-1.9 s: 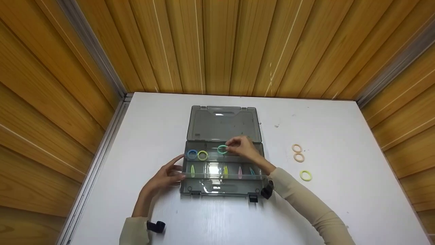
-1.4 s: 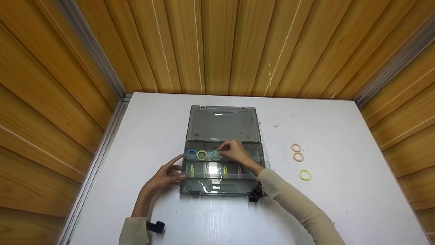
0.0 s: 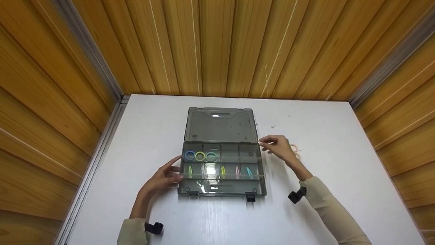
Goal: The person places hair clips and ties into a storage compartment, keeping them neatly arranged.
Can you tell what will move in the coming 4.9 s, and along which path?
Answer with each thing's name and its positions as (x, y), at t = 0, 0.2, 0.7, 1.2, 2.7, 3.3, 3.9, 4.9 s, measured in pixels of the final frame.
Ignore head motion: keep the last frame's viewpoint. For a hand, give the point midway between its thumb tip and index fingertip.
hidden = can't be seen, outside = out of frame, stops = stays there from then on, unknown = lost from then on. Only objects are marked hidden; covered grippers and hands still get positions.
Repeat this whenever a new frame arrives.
peach hair tie: (295, 157) (295, 157) (295, 157) (294, 160) (252, 152) (232, 149) (223, 154) (223, 156)
right hand: (264, 145) (281, 146) (303, 154) (300, 159) (257, 151) (238, 149) (229, 153) (230, 152)

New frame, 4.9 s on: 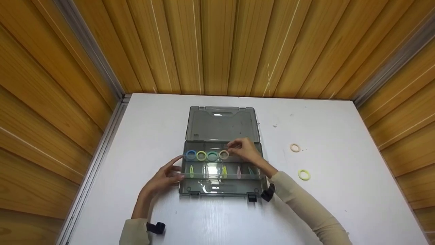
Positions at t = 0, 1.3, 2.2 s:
right hand: (232, 151) (307, 157) (308, 175)

